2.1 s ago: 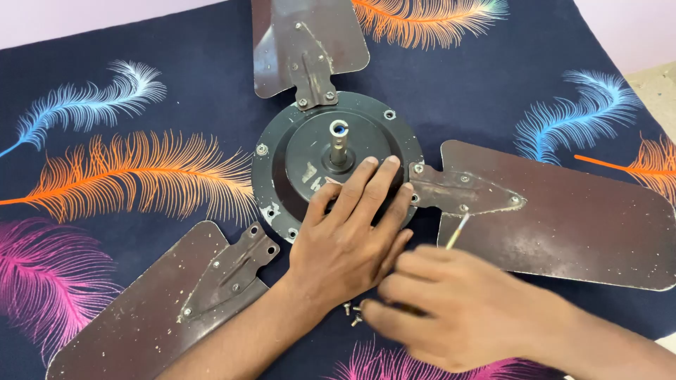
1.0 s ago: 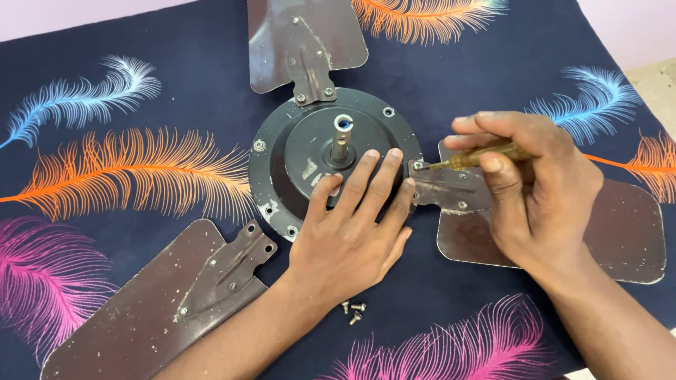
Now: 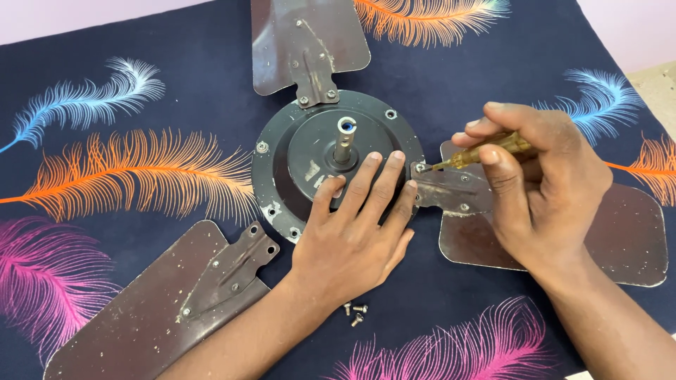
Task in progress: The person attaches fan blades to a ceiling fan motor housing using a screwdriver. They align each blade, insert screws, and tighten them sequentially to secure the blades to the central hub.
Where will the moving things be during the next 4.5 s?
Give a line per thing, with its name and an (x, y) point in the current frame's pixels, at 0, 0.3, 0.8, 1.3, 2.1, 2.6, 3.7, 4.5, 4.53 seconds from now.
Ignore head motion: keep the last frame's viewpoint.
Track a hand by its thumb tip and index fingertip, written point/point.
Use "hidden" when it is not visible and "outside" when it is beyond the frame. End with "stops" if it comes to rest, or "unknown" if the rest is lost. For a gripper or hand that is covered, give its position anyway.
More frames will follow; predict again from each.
yellow-handled screwdriver: (482, 152) (484, 152) (484, 140) (476, 136) (469, 137) (465, 144) (479, 128) stops
left hand: (407, 233)/(407, 184) (407, 234)/(406, 184) (407, 234)/(406, 184) (407, 233)/(406, 185) (408, 235)/(408, 187) (408, 235)/(405, 187) (415, 203)/(415, 160) (466, 158)/(467, 132) (466, 158)/(467, 131)
right hand: (488, 138)/(498, 106) (488, 137)/(499, 108) (482, 128)/(521, 83) (468, 124)/(485, 85) (441, 136)/(484, 85) (439, 145)/(464, 101) (457, 128)/(499, 74) (469, 126)/(498, 82) (468, 125)/(498, 83)

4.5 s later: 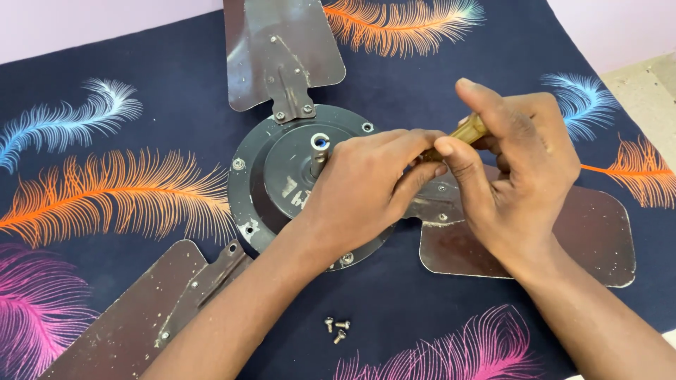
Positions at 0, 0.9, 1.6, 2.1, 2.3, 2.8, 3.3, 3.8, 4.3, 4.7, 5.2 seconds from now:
yellow-handled screwdriver: (457, 137) (456, 136) (451, 135) (454, 137) (453, 135) (450, 135) (447, 141) (456, 139) (453, 139) (442, 159) (449, 161)
left hand: (442, 167)/(442, 140) (438, 164)/(439, 145) (440, 160)/(431, 139) (439, 163)/(443, 144) (436, 162)/(443, 145) (437, 162)/(439, 146) (437, 164)/(437, 140) (435, 163)/(447, 141) (433, 166)/(443, 137) (441, 170)/(413, 152) (444, 176)/(418, 152)
right hand: (443, 134)/(468, 92) (442, 137)/(471, 93) (435, 133)/(455, 102) (437, 128)/(456, 106) (441, 128)/(453, 106) (436, 129)/(445, 100) (434, 139)/(442, 108) (440, 136)/(460, 103) (447, 143)/(461, 91) (438, 154)/(444, 117) (458, 154)/(457, 109)

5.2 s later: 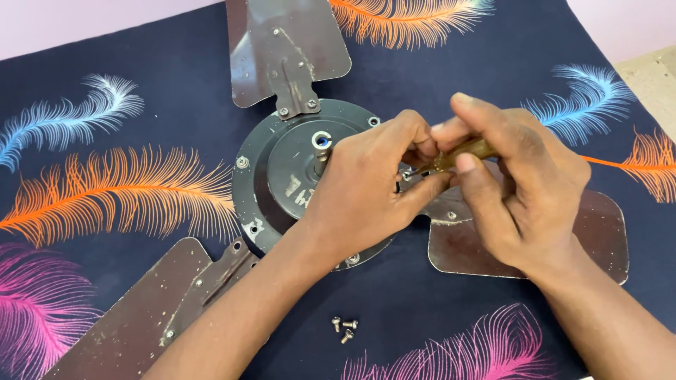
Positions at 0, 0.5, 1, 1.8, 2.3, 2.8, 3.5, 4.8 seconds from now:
yellow-handled screwdriver: (456, 157) (488, 145) hidden hidden hidden hidden hidden hidden
left hand: (451, 173)/(424, 148) (425, 162)/(429, 150) (392, 197)/(392, 163) (396, 200)/(393, 170) (398, 199)/(395, 174) (398, 199)/(398, 172) (399, 195)/(394, 170) (401, 208)/(397, 179)
right hand: (466, 150)/(466, 104) (526, 143)/(506, 118) (458, 185)/(421, 158) (455, 198)/(412, 166) (455, 198)/(413, 161) (453, 199)/(413, 163) (456, 197)/(416, 166) (454, 200)/(409, 164)

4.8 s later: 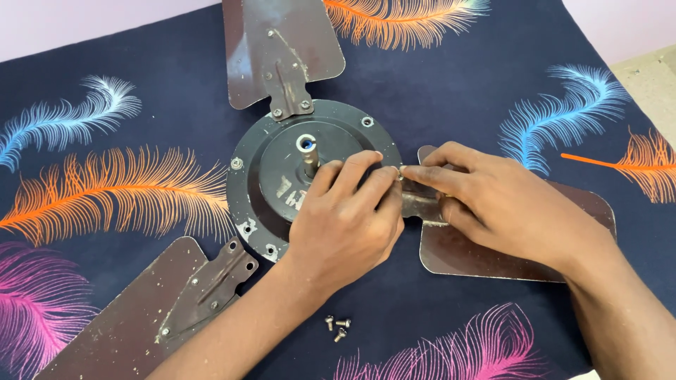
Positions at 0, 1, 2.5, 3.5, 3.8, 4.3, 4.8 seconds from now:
left hand: (396, 209)/(392, 180) (397, 205)/(393, 178) (396, 197)/(388, 174) (397, 204)/(395, 181) (394, 196)/(390, 175) (393, 202)/(393, 175) (395, 204)/(396, 177)

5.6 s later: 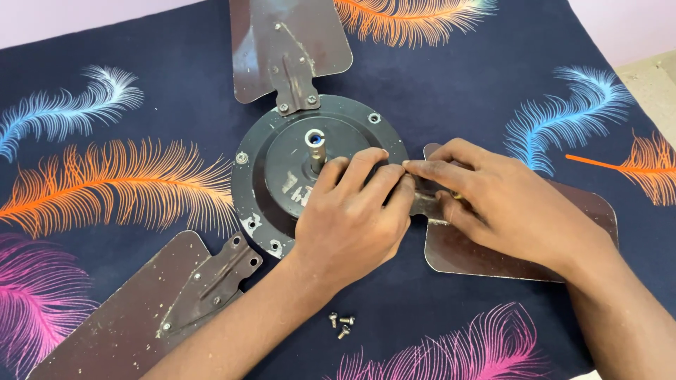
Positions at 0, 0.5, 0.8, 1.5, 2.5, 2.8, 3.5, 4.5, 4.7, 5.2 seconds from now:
left hand: (404, 204)/(404, 175) (403, 204)/(404, 178) (402, 202)/(405, 176) (404, 261)/(404, 249) (336, 327)/(344, 323) (359, 321)/(363, 312) (337, 327)/(347, 318) (349, 322)/(360, 315) (349, 316)/(375, 305) (382, 320)/(388, 308)

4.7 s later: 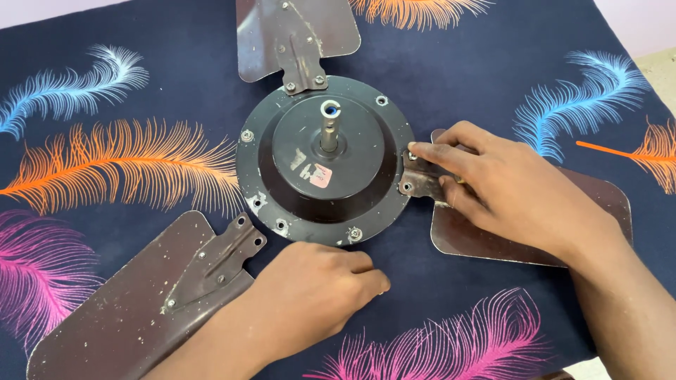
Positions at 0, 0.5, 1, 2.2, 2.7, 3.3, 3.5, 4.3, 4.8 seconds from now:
left hand: (350, 297)/(376, 287) (383, 302)/(389, 291) (378, 299)/(379, 282) (389, 183)/(399, 149) (391, 185)/(401, 152) (392, 188)/(400, 151) (395, 186)/(403, 151) (392, 191)/(399, 159) (395, 191)/(399, 157)
right hand: (448, 185)/(412, 143) (449, 184)/(417, 145) (450, 182)/(413, 143) (451, 185)/(417, 147) (452, 182)/(419, 143) (454, 183)/(424, 149) (455, 186)/(420, 146) stops

